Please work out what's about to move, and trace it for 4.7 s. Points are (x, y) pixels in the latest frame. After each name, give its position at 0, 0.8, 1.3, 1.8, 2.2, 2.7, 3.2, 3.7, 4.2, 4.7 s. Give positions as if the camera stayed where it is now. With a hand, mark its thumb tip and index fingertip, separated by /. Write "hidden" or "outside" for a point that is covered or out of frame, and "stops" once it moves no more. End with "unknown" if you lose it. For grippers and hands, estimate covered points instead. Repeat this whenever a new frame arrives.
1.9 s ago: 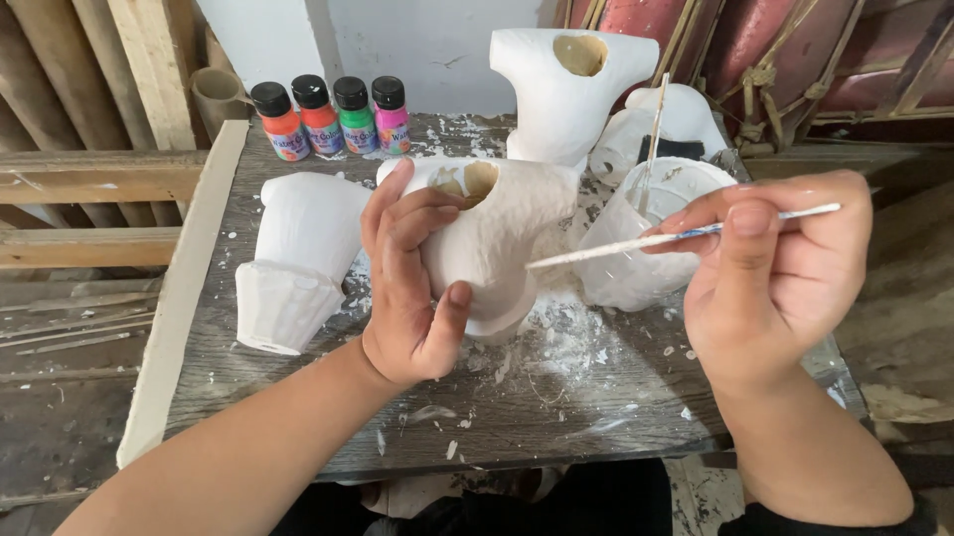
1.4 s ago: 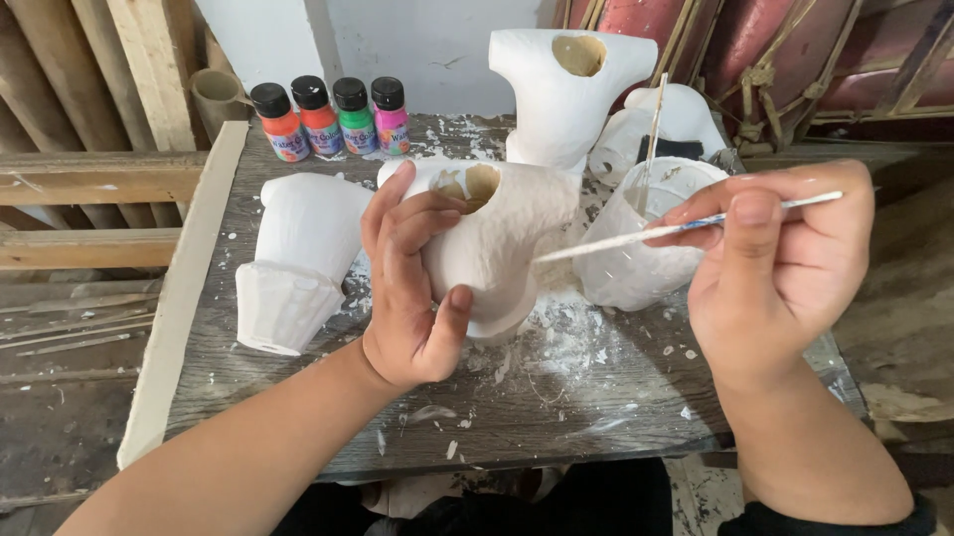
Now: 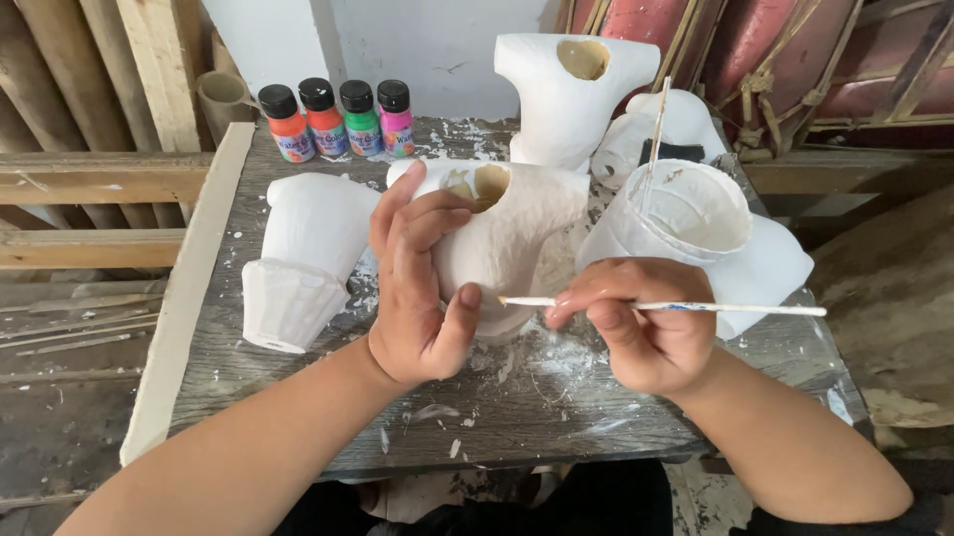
white paintbrush with blue mark: (662, 305) (687, 296) (673, 303) (673, 311) (674, 290) (679, 291) (688, 299) (684, 316) (678, 338) (834, 193)
left hand: (469, 288)/(462, 220) (464, 287)/(462, 222) (453, 286)/(452, 218) (454, 292)/(451, 224) (455, 288)/(450, 219) (453, 289)/(453, 216) (452, 290)/(456, 220) (452, 291)/(455, 220) (458, 293)/(461, 225) (469, 306)/(470, 244)
right hand: (600, 307)/(564, 308) (619, 272)/(589, 272) (609, 287)/(580, 281) (605, 296)/(579, 291) (605, 272)/(582, 272) (607, 275)/(581, 281) (623, 278)/(584, 283) (608, 294)/(576, 294) (603, 314)/(567, 314) (868, 175)/(773, 196)

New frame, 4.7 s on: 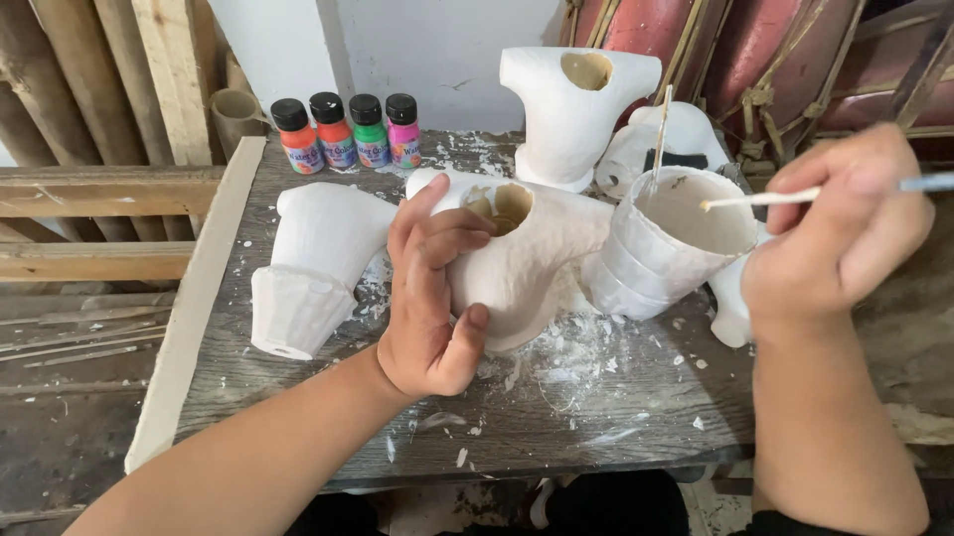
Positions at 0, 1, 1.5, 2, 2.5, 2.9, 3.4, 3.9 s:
white paintbrush with blue mark: (842, 191) (695, 223) (692, 207) (683, 206) (674, 232) (670, 219) (669, 217) (663, 215)
white plastic cup: (668, 244) (666, 262) (671, 260) (635, 239) (638, 246) stops
right hand: (877, 170)/(781, 196) (700, 234)/(705, 261) (699, 219)/(728, 249) (687, 198)/(675, 196) (660, 246)/(648, 243) (660, 234)/(642, 229) (655, 233)/(637, 237) (653, 228)/(630, 221)

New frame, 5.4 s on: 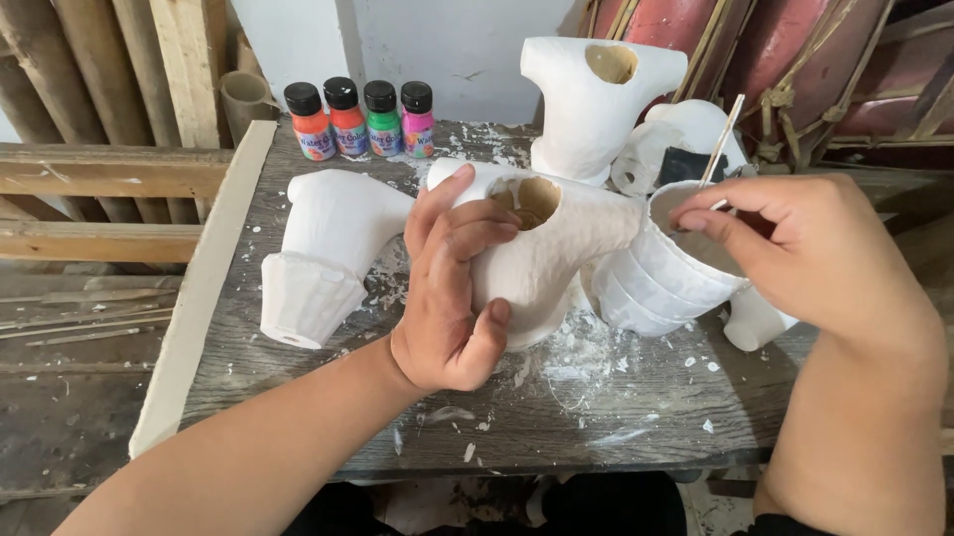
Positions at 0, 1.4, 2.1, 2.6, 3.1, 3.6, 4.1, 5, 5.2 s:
white doll torso: (535, 250) (535, 251) (513, 239) stops
white paintbrush with blue mark: (707, 211) (701, 219) (829, 174) (731, 274) (676, 276) (715, 273) (666, 310) (720, 287) (690, 316)
white plastic cup: (669, 259) (674, 267) (696, 248) stops
left hand: (499, 299)/(510, 236) (501, 300)/(506, 234) (481, 277)/(480, 206) (480, 270)/(480, 202) (479, 269)/(477, 204) (484, 273)/(479, 203) stops
right hand: (698, 217)/(672, 211) (696, 230)/(662, 229) outside/(930, 134) (878, 268)/(839, 255) (780, 260)/(759, 255) (821, 265)/(802, 252) (746, 319)/(757, 325) (822, 301)/(808, 279) (783, 330)/(786, 325)

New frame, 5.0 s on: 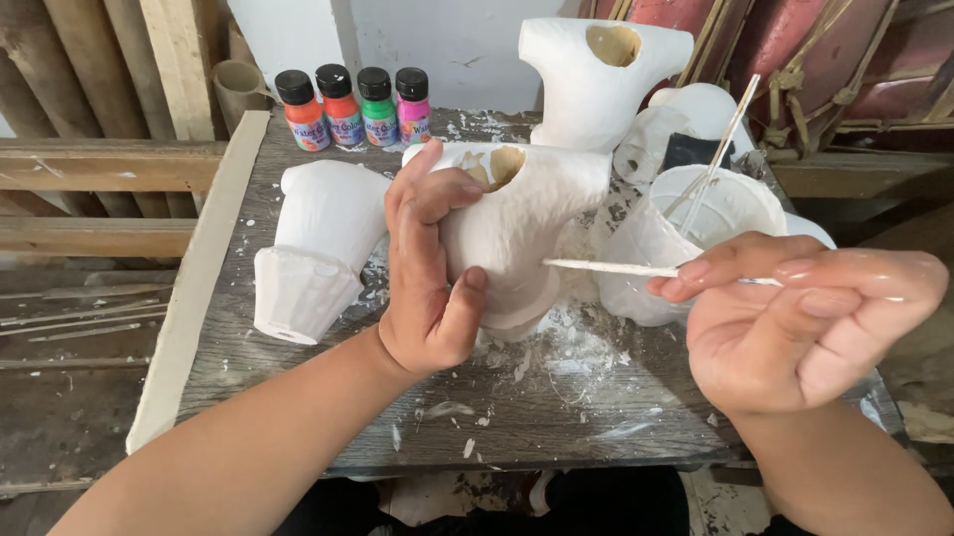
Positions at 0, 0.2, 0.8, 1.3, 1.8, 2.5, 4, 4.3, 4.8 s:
white paintbrush with blue mark: (718, 277) (687, 307) (701, 294) (724, 286) (647, 356) (684, 341) (678, 329) (691, 314) (687, 319)
right hand: (825, 291)/(811, 268) (783, 322)/(787, 316) (784, 278)/(732, 251) (786, 275)/(765, 226) (607, 353)/(619, 335) (629, 300)/(666, 336) (578, 310)/(556, 309) (585, 283)/(576, 290) (590, 276)/(578, 285)

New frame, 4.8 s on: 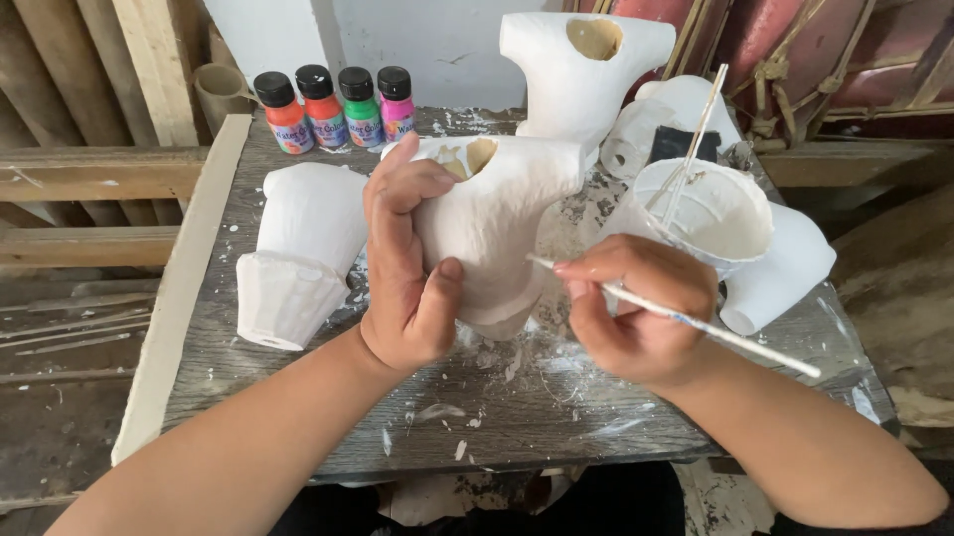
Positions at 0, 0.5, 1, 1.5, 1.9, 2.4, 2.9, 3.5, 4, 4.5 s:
white doll torso: (483, 220) (481, 224) (479, 226) (488, 232) (490, 232) (487, 233) (497, 236) (495, 234) stops
white paintbrush with blue mark: (674, 314) (673, 305) (672, 316) (682, 341) (669, 357) (653, 362) (630, 385) (657, 378) (659, 378) (662, 364)
left hand: (447, 262)/(446, 190) (442, 260)/(444, 191) (442, 258)/(444, 192) (443, 268)/(449, 198) (445, 268)/(451, 199) (449, 270)/(451, 203) (452, 276)/(458, 207) (451, 278)/(458, 209) (448, 275)/(456, 207) (441, 273)/(451, 203)
right hand: (574, 273)/(563, 282) (581, 256)/(565, 270) (583, 266)/(563, 278) (592, 287)/(565, 295) (584, 315)/(558, 317) (570, 324)/(546, 328) (550, 340)/(522, 340) (567, 322)/(546, 320) (570, 319)/(551, 319) (568, 315)/(550, 312)

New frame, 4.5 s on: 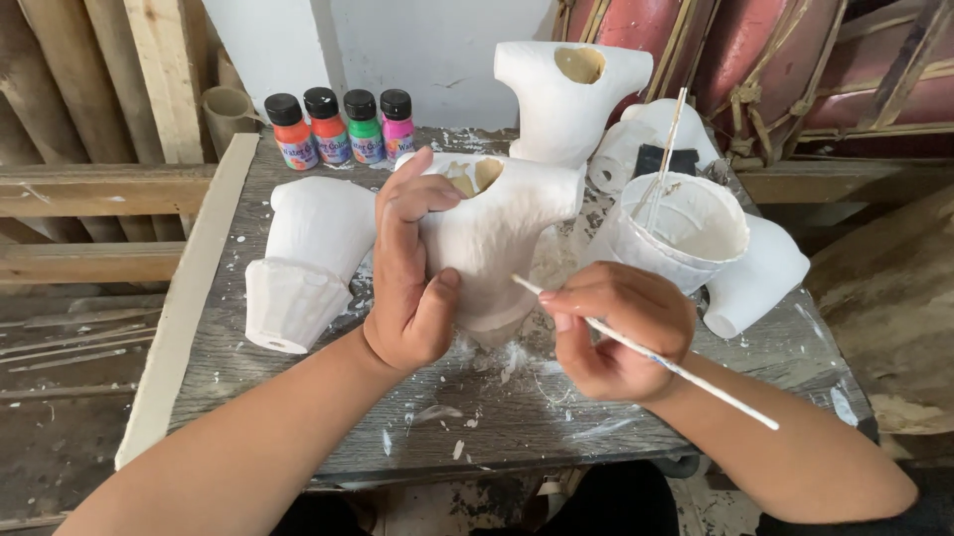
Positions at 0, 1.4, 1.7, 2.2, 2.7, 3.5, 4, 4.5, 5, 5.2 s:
white paintbrush with blue mark: (645, 351) (645, 355) (633, 332) (642, 328) (660, 345) (635, 373) (665, 367) (632, 384) (647, 390) (645, 402)
left hand: (444, 271)/(454, 208) (444, 268)/(454, 204) (441, 265)/(447, 200) (442, 270)/(449, 206) (444, 271)/(452, 209) (455, 283)/(468, 222) (455, 283)/(467, 217) stops
right hand: (560, 309)/(543, 307) (563, 314)/(546, 317) (566, 282)/(546, 291) (571, 272)/(551, 287) (579, 288)/(554, 296) (560, 325)/(538, 328) (571, 319)/(554, 324) (556, 345)/(532, 353) (568, 339)/(544, 342) (573, 359)/(550, 364)

